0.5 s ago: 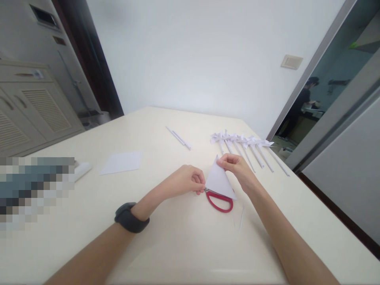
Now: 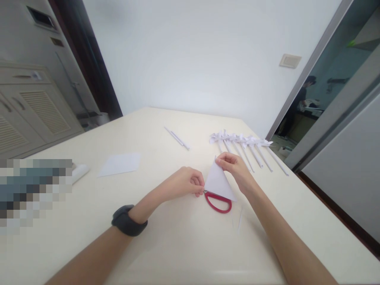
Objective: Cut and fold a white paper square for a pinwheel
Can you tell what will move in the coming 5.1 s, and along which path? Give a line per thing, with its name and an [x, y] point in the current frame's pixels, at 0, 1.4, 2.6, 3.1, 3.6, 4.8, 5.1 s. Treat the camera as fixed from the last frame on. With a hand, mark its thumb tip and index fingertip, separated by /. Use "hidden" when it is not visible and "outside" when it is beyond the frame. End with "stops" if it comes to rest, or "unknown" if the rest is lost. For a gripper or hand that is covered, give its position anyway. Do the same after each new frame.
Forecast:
folded white paper triangle: [218, 182] [213, 181] [207, 180] [206, 179] [202, 181] stops
left hand: [208, 189]/[206, 191] [210, 179]/[211, 180] [207, 169]/[205, 172] [205, 167]/[204, 169] [202, 166]/[200, 170] stops
right hand: [215, 158]/[212, 158] [216, 156]/[213, 156] [209, 162]/[207, 163] [207, 164]/[205, 164] [203, 169]/[202, 169] [204, 166]/[202, 166] [205, 166]/[204, 167]

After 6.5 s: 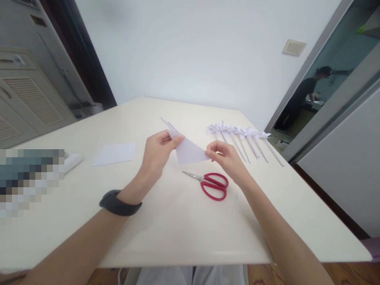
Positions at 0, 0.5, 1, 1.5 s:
folded white paper triangle: [188, 150] [188, 147] [214, 162] [196, 163]
left hand: [184, 137]/[184, 138] [177, 135]/[180, 139] [205, 169]/[203, 168] [198, 153]/[197, 155]
right hand: [205, 150]/[207, 154] [209, 149]/[208, 147] [214, 144]/[213, 146] [207, 165]/[208, 165]

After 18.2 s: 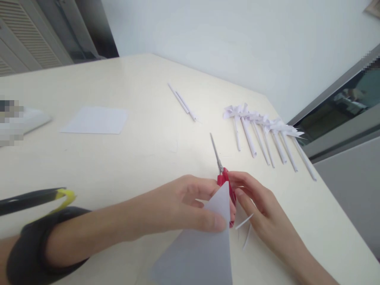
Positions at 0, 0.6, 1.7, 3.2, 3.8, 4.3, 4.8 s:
folded white paper triangle: [205, 247] [213, 248] [212, 244] [192, 185] [203, 211] [202, 215] [201, 217]
red-handled scissors: [223, 175] [229, 178] [232, 172] [239, 211] [236, 212] stops
left hand: [236, 228]/[236, 222] [241, 247]/[249, 239] [243, 222]/[244, 206] [199, 157]/[213, 142] [216, 176]/[219, 182] [217, 177]/[220, 183] [219, 179]/[220, 189]
right hand: [236, 189]/[224, 176] [235, 199]/[219, 191] [234, 183]/[226, 174] [243, 229]/[231, 244] [226, 229]/[239, 238] [224, 228]/[238, 238] [217, 230]/[235, 243]

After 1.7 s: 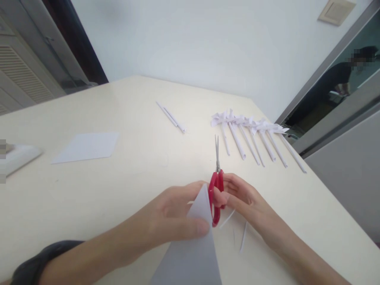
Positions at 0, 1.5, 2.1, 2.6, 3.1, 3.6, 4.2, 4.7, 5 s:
folded white paper triangle: [194, 252] [175, 198] [189, 221] [188, 225] stops
red-handled scissors: [218, 179] [225, 216] [223, 217] [222, 218] [223, 218] [223, 217] [221, 217] [224, 218] [226, 217]
left hand: [220, 226]/[225, 210] [180, 170]/[190, 155] [198, 186]/[203, 190] [200, 186]/[205, 191] [202, 188]/[205, 197] [200, 185]/[205, 193] [201, 186]/[206, 194] [199, 185]/[202, 195] [202, 188]/[202, 195]
right hand: [219, 189]/[213, 181] [226, 233]/[222, 250] [213, 236]/[229, 243] [211, 235]/[228, 243] [206, 238]/[226, 249] [211, 243]/[226, 249] [211, 236]/[223, 251] [210, 239]/[228, 248] [211, 236]/[229, 251]

